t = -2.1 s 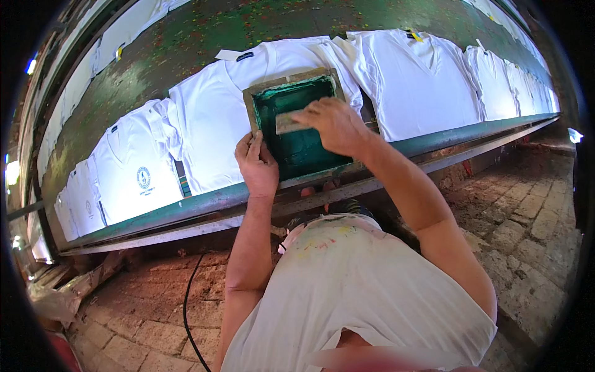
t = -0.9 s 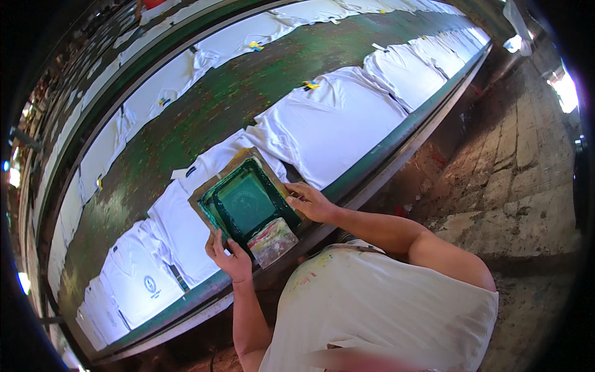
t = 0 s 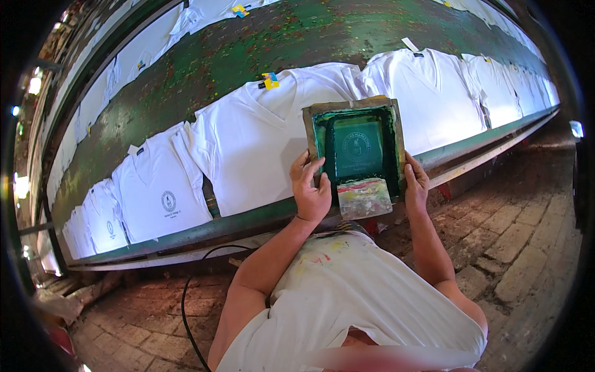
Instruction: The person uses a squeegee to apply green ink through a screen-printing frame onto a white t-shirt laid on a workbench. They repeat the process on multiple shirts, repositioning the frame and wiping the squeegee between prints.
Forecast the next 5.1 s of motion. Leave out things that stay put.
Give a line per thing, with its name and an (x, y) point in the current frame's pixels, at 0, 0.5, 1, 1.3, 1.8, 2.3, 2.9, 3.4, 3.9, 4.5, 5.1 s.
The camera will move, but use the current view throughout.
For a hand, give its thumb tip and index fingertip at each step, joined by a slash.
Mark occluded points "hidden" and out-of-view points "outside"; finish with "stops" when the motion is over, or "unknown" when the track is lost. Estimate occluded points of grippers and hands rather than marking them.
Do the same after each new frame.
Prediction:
wooden screen-printing frame with green ink: (355, 153) (339, 146) (335, 146) (331, 147) stops
paint-stained squeegee: (363, 199) (354, 188) (350, 189) (345, 190) (342, 191) (341, 187) (362, 137) (354, 128) (332, 171) (318, 127) (326, 140)
left hand: (322, 175)/(322, 160) (309, 171)/(308, 162) (308, 173)/(305, 164) (303, 173)/(300, 165) (298, 175)/(294, 167) (286, 151)/(285, 114) (289, 135)/(302, 110) (297, 125)/(304, 109) (290, 141)/(303, 108) (281, 150)/(292, 111) (282, 151)/(293, 110)
right hand: (406, 164)/(404, 151) (389, 152)/(388, 140) (385, 155)/(384, 144) (382, 158)/(379, 143) (377, 157)/(376, 142) (355, 205)/(345, 188) (366, 150)/(369, 139) (355, 143)/(359, 130) (348, 181)/(335, 169) (337, 130)/(321, 122) (348, 136)/(330, 133)

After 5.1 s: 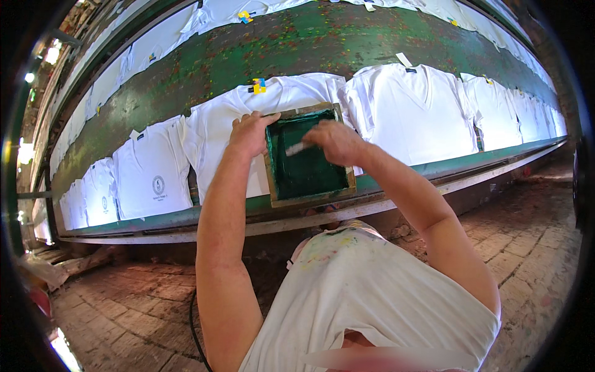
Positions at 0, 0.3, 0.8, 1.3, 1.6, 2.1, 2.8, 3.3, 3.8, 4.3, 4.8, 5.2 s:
wooden screen-printing frame with green ink: (308, 155) (308, 156) (307, 152) (305, 150) (306, 148) (351, 137) (446, 137) (445, 137) (439, 132) (436, 133) (436, 133) (444, 131)
paint-stained squeegee: (302, 146) (301, 138) (309, 186) (314, 191) (315, 193) (363, 188) (461, 172) (461, 169) (456, 165) stops
left hand: (263, 153)/(277, 116) (264, 150)/(279, 117) (265, 148)/(275, 114) (277, 168)/(269, 149) (275, 173)/(276, 158) (316, 162)/(313, 152) (434, 153)/(437, 144) (432, 153)/(436, 144) (424, 149)/(426, 142) (418, 151)/(418, 143) (415, 150)/(413, 142) (418, 134)/(421, 108)
right hand: (324, 144)/(307, 140) (323, 141)/(304, 135) (324, 198)/(309, 186) (336, 184)/(334, 166) (353, 167)/(359, 147) (393, 158)/(390, 146) (475, 152)/(471, 144) (473, 151)/(470, 142) (465, 149)/(465, 138) (464, 150)/(463, 138) (463, 150)/(463, 138) (471, 152)/(471, 140)

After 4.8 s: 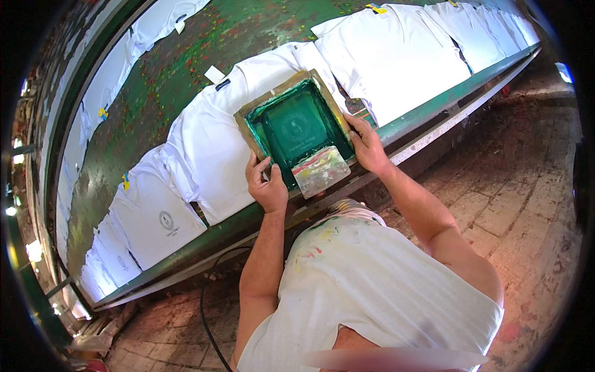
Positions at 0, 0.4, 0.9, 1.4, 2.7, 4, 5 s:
paint-stained squeegee: (321, 171) (320, 171) (317, 169) (313, 157) (288, 127) (312, 169) (320, 170)
left hand: (274, 166)/(268, 159) (260, 154)/(243, 127) (262, 152)/(260, 99) (263, 149)/(261, 101) (256, 156)/(254, 106) (255, 152)/(241, 108) (270, 168)/(268, 153)
right hand: (351, 133)/(346, 115) (351, 139)/(347, 122) (335, 182)/(320, 170) (333, 156)/(319, 151) (311, 129)/(290, 124) (331, 174)/(313, 168) (342, 134)/(341, 115)

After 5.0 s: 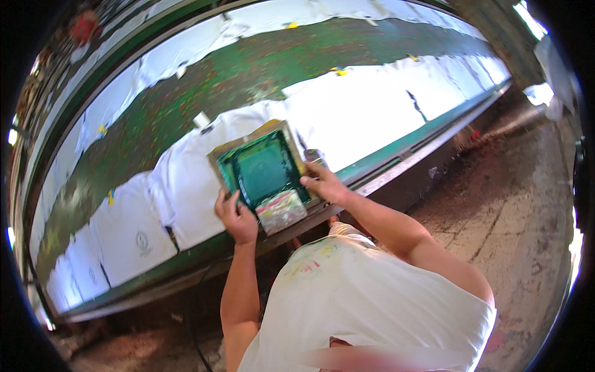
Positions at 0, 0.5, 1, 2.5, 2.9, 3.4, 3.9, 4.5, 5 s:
wooden screen-printing frame with green ink: (261, 174) (332, 128) (328, 115) (391, 121) (387, 120) (384, 120) (383, 121) (391, 116) (387, 119)
paint-stained squeegee: (281, 211) (348, 170) (348, 155) (407, 149) (402, 147) (400, 148) (397, 150) (404, 141) (397, 131)
left hand: (238, 205)/(237, 191) (305, 162)/(299, 147) (318, 155)/(283, 146) (377, 143)/(374, 133) (373, 142)/(371, 134) (368, 143)/(365, 137) (364, 145)/(361, 139) (361, 128)/(356, 103) (358, 129)/(355, 97)
right hand: (301, 180)/(302, 165) (366, 137)/(361, 126) (387, 115)/(386, 103) (417, 127)/(411, 116) (411, 127)/(407, 116) (408, 127)/(405, 114) (406, 129)/(404, 116) (415, 149)/(409, 133) (408, 131)/(398, 127)

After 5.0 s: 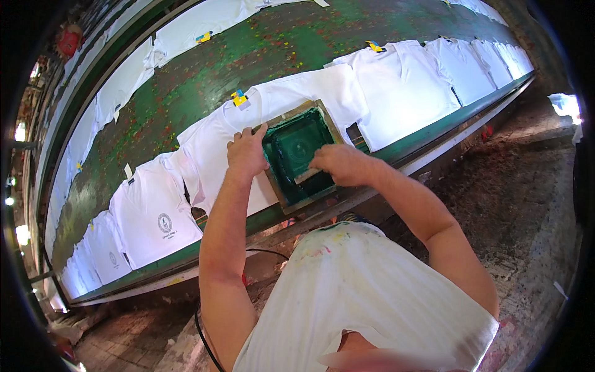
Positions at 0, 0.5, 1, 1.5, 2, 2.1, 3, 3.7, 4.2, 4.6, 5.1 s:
wooden screen-printing frame with green ink: (302, 154) (304, 157) (301, 156) (300, 156) (304, 157) (306, 157) (300, 151) (352, 120) (434, 108) (421, 102) (420, 102)
paint-stained squeegee: (311, 173) (295, 148) (310, 176) (305, 166) (293, 135) (292, 136) (318, 189) (368, 166) (451, 138) (443, 130) (439, 131)
left hand: (264, 168)/(264, 126) (264, 167)/(264, 128) (260, 170)/(261, 128) (259, 171)/(260, 129) (261, 168)/(262, 128) (261, 168)/(262, 127) (276, 174)/(267, 159) (319, 151)/(312, 136) (422, 122)/(423, 110) (415, 120)/(415, 110) (410, 122)/(409, 113)
right hand: (331, 172)/(314, 168) (316, 152)/(296, 146) (328, 174)/(312, 170) (321, 174)/(303, 166) (312, 132)/(294, 130) (313, 134)/(292, 130) (334, 189)/(326, 169) (384, 133)/(381, 116) (463, 117)/(459, 108) (451, 108)/(446, 99) (447, 111)/(443, 100)

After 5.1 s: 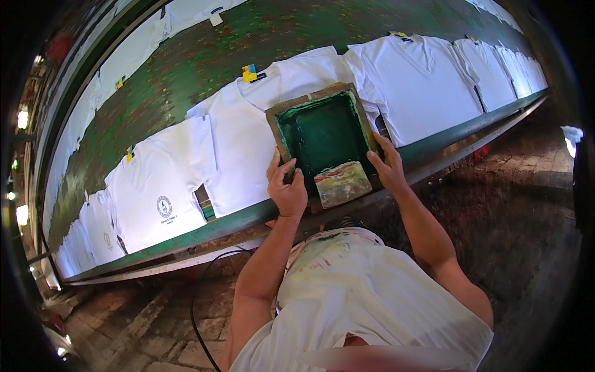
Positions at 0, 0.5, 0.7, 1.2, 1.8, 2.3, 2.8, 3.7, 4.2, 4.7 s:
paint-stained squeegee: (342, 184) (338, 184) (337, 185) (337, 184) (331, 173) (324, 128) (322, 160) (328, 166) (314, 111) (331, 174)
left hand: (297, 171)/(294, 160) (293, 170)/(290, 161) (292, 170)/(289, 162) (288, 167)/(275, 150) (283, 167)/(277, 139) (284, 165)/(278, 142) (276, 171)/(271, 144) (276, 159)/(275, 145) (276, 160)/(275, 143) (279, 166)/(279, 144)
right hand: (368, 152)/(372, 133) (371, 150)/(369, 133) (371, 150)/(369, 133) (370, 157)/(371, 140) (348, 182)/(335, 172) (340, 128)/(326, 124) (340, 167)/(324, 158) (349, 170)/(331, 163) (335, 114)/(314, 108) (348, 181)/(331, 170)

